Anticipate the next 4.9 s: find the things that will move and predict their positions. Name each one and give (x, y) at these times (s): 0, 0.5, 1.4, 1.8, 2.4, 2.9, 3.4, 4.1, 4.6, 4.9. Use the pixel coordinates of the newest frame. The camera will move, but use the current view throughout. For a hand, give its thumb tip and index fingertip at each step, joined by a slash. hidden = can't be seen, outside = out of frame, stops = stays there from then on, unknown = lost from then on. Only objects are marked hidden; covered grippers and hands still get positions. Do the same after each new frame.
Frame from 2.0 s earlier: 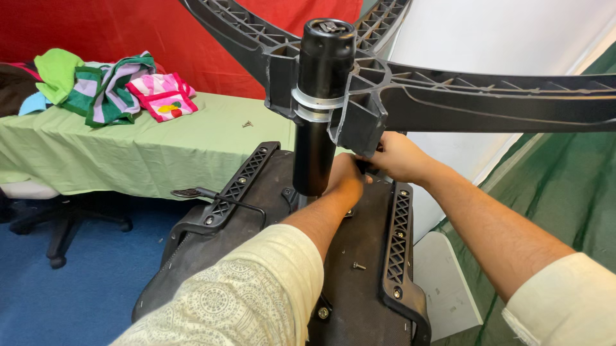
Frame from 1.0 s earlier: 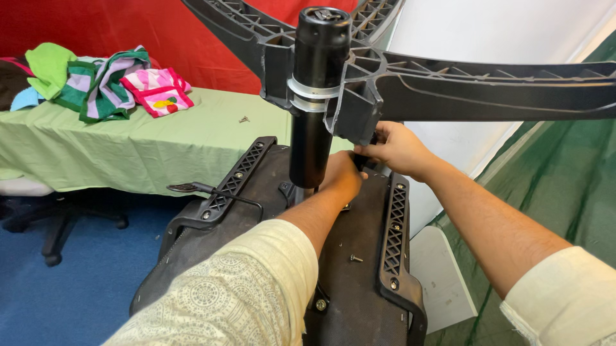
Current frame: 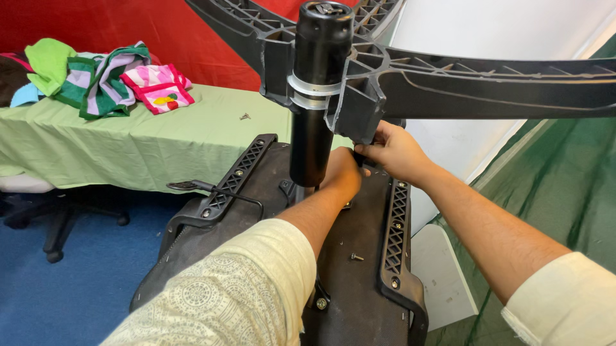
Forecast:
left hand: (364, 173)/(360, 168) (366, 176)/(358, 165) (368, 173)/(361, 163) (367, 172)/(359, 165) (365, 170)/(364, 160) (361, 166)/(361, 164) (366, 173)/(359, 164) (373, 174)/(367, 154) stops

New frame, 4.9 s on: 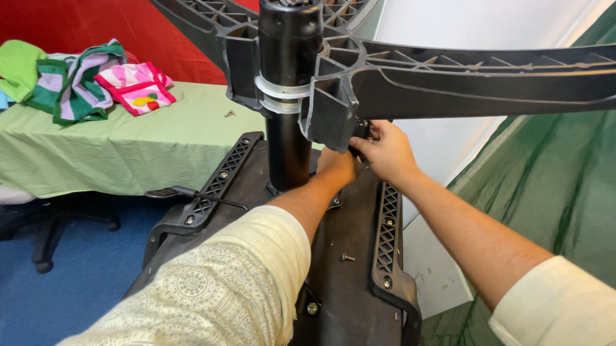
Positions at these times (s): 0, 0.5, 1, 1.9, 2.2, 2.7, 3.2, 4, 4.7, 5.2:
black office chair: (287, 192) (287, 192) (287, 192) (276, 226) (272, 221) (284, 215) (286, 214) (273, 207) (283, 211) (276, 216)
large black-handled screwdriver: (355, 151) (368, 157) (402, 245) (358, 283) (319, 286) (275, 230) (276, 222) (266, 217) (275, 239) (242, 213)
small metal screw: (347, 258) (347, 258) (347, 258) hidden hidden hidden hidden hidden (220, 180) (219, 179)
left hand: (357, 156)/(353, 148) (368, 181)/(358, 160) (344, 233)/(351, 229) (314, 247)/(299, 242) (283, 241)/(270, 244) (213, 203)/(208, 208) (225, 193)/(222, 188) (204, 198)/(200, 194) (226, 183)/(225, 179) (228, 183)/(228, 179)
right hand: (350, 140)/(349, 131) (370, 141)/(372, 137) (391, 203)/(393, 201) (309, 233)/(305, 239) (277, 227)/(268, 237) (257, 229)/(270, 185) (265, 232)/(274, 199) (257, 227)/(260, 194) (235, 206)/(255, 198) (225, 234)/(234, 208)

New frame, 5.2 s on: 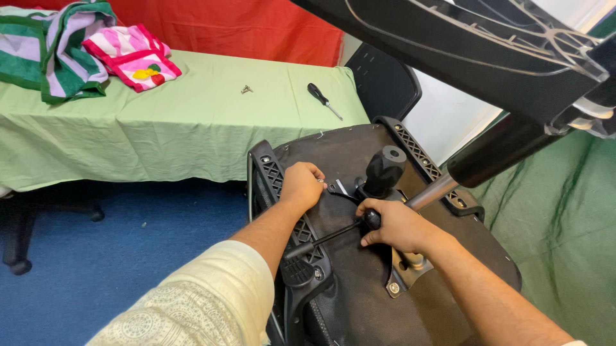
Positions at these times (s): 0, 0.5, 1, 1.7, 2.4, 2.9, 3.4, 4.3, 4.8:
large black-handled screwdriver: (375, 221) (376, 222) (392, 212) (379, 140) (374, 139) (375, 138) (376, 141) stops
small metal screw: (321, 181) (327, 174) (339, 175) (343, 182) stops
left hand: (324, 184)/(321, 179) (330, 180)/(329, 170) (339, 178)/(340, 169) (340, 183)/(343, 175) stops
right hand: (362, 245)/(359, 215) (356, 237)/(369, 219) (377, 170)/(380, 158) (388, 105)/(405, 88) (381, 109)/(399, 89) (384, 113)/(398, 91) (385, 117)/(400, 94) (385, 118)/(404, 101) (382, 120)/(402, 102)

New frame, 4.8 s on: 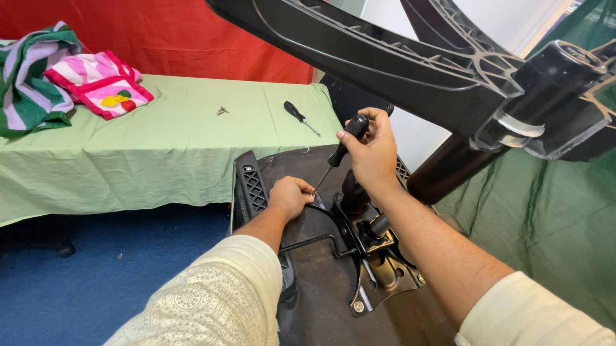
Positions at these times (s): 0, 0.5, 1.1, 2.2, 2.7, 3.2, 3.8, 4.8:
right hand: (340, 134)/(358, 116) (332, 137)/(347, 119) (325, 140)/(338, 120) (339, 136)/(353, 115) (342, 131)/(358, 112) (340, 131)/(354, 113) (339, 132)/(351, 112) (339, 133)/(349, 113)

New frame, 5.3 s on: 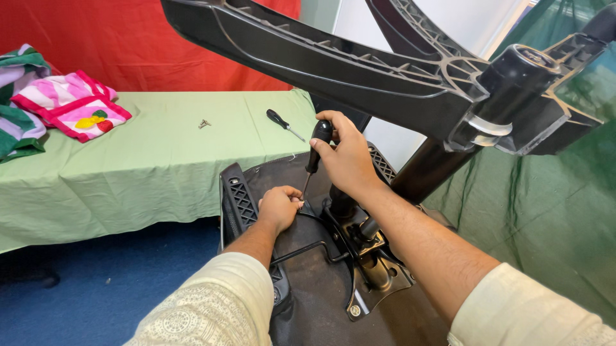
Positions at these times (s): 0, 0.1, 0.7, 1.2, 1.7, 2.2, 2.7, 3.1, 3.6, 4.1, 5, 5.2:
right hand: (314, 141)/(318, 118) (312, 140)/(315, 116) (309, 140)/(319, 120) (307, 142)/(321, 111) (312, 140)/(317, 120) (302, 146)/(305, 121) (304, 142)/(308, 116) (301, 142)/(304, 115) (314, 140)/(320, 112) (310, 141)/(316, 112) (316, 129)/(327, 116) (324, 132)/(327, 118)

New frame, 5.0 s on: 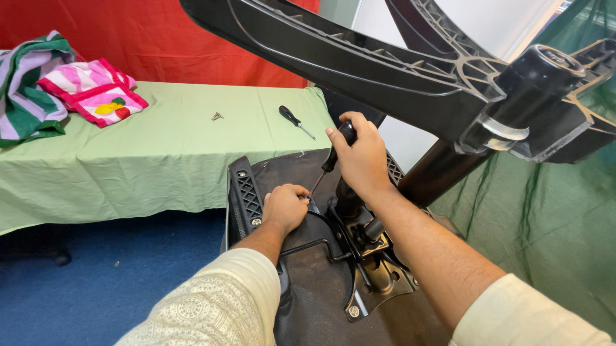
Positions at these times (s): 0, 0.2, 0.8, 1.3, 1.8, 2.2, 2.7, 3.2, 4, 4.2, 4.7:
right hand: (329, 127)/(341, 115) (337, 131)/(341, 117) (332, 123)/(336, 108) (316, 135)/(326, 119) (317, 132)/(326, 116) (321, 132)/(328, 121) (325, 133)/(332, 115) (319, 127)/(327, 114) (329, 129)/(340, 118) (328, 133)/(347, 119) (325, 137)/(342, 126)

